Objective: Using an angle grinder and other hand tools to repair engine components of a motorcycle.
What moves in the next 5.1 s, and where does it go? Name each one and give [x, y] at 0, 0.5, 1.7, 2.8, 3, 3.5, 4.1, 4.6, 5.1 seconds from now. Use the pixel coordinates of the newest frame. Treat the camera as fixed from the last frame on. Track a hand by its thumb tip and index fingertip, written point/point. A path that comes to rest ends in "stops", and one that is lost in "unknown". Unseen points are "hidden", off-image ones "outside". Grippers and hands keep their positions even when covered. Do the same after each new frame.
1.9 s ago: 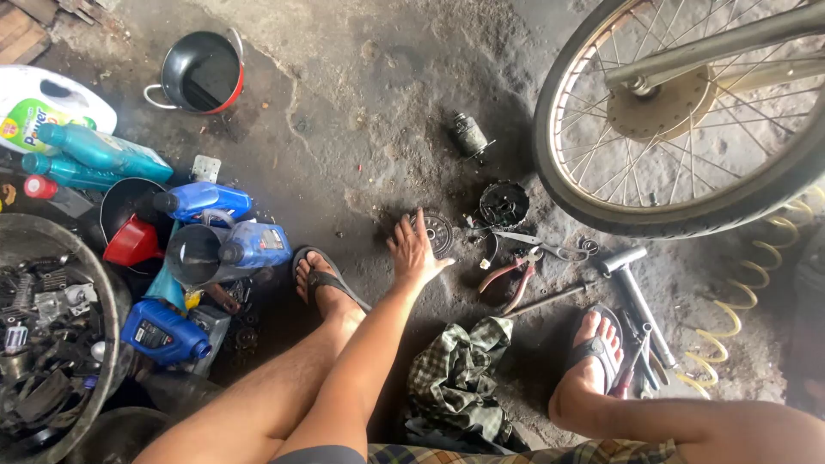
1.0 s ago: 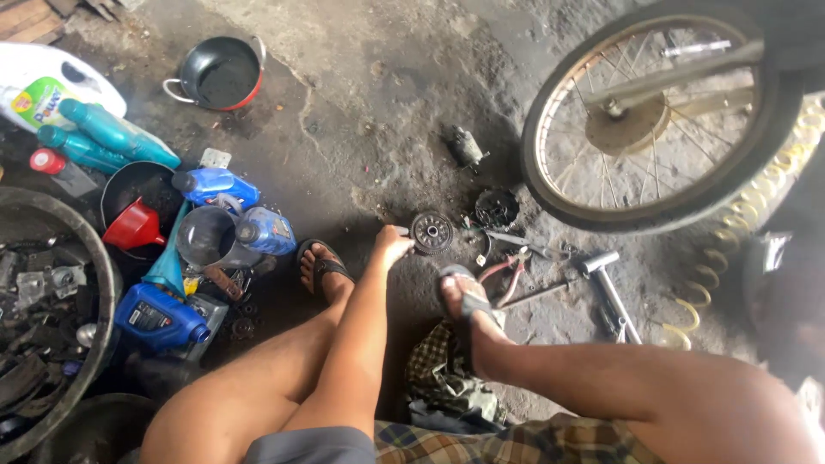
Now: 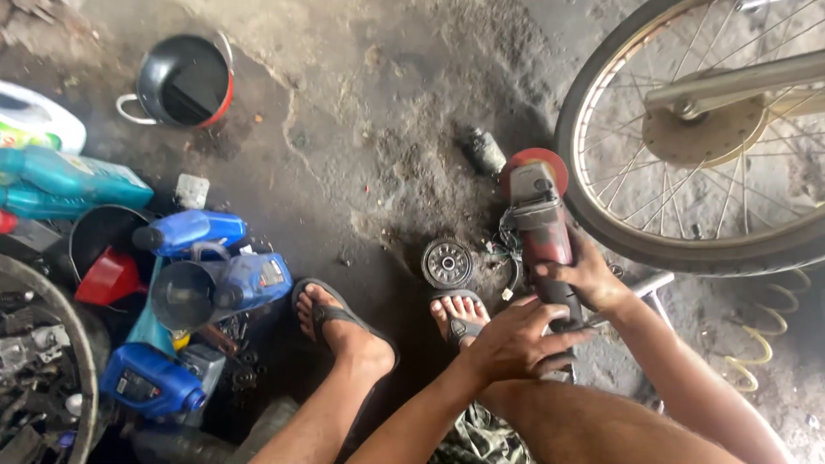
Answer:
red angle grinder: [543, 232] [513, 253] [491, 274] [489, 276] [487, 276] stops
left hand: [569, 359]/[586, 336] [541, 347]/[561, 341] [496, 295]/[494, 299] [494, 296]/[492, 301] stops
right hand: [540, 276]/[538, 225] [511, 293]/[509, 256] [488, 310]/[494, 284] [486, 311]/[489, 281] [484, 311]/[489, 281] [485, 311]/[488, 284] stops

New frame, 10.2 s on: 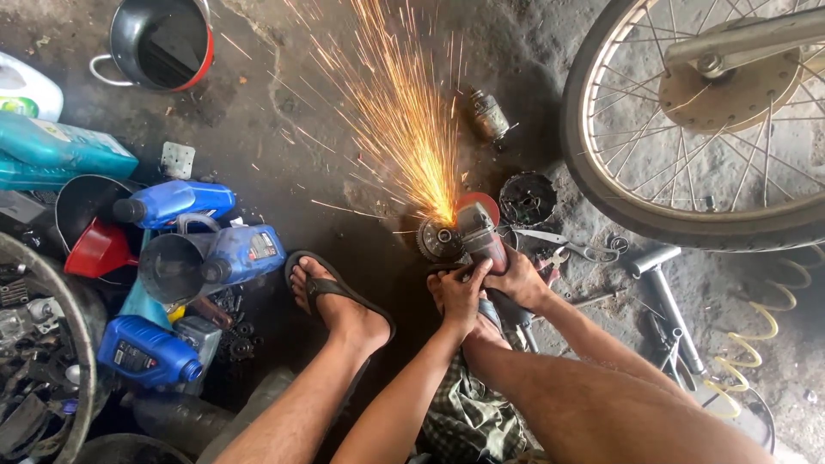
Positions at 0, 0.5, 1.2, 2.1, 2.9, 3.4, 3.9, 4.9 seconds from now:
left hand: [489, 263]/[489, 268] [488, 265]/[488, 269] [485, 265]/[485, 268] [489, 268]/[489, 270] [495, 274]/[493, 275] stops
right hand: [482, 280]/[486, 248] [482, 280]/[488, 249] [479, 283]/[485, 250] [482, 283]/[489, 252] [487, 290]/[492, 257] [489, 294]/[490, 261] stops

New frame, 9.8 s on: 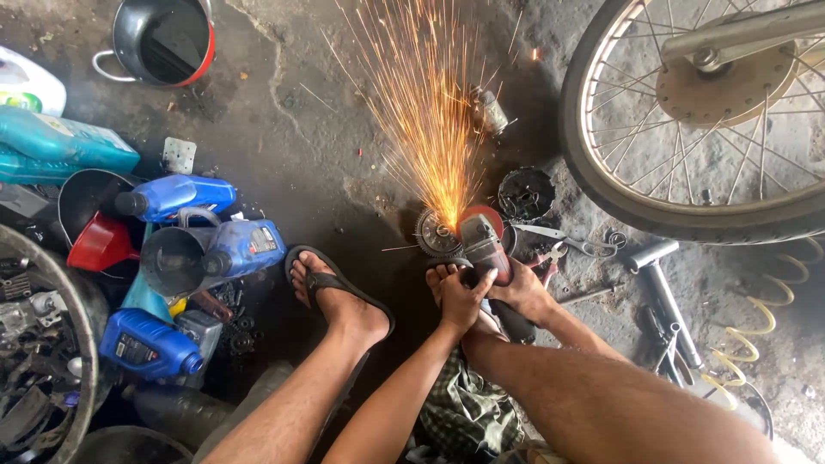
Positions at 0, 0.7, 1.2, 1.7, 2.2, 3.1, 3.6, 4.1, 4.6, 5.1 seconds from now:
red angle grinder: [486, 256] [487, 259] [533, 248] [539, 246] [529, 247] [501, 252] stops
left hand: [494, 274]/[484, 277] [496, 275]/[488, 275] [440, 247]/[429, 221] [425, 259]/[465, 204] [447, 252]/[445, 187] [513, 275]/[490, 270] [510, 269]/[500, 269] stops
right hand: [485, 291]/[493, 267] [487, 293]/[495, 269] [520, 287]/[529, 261] [526, 286]/[536, 256] [518, 287]/[528, 261] [499, 286]/[506, 260] [497, 285]/[502, 256] stops

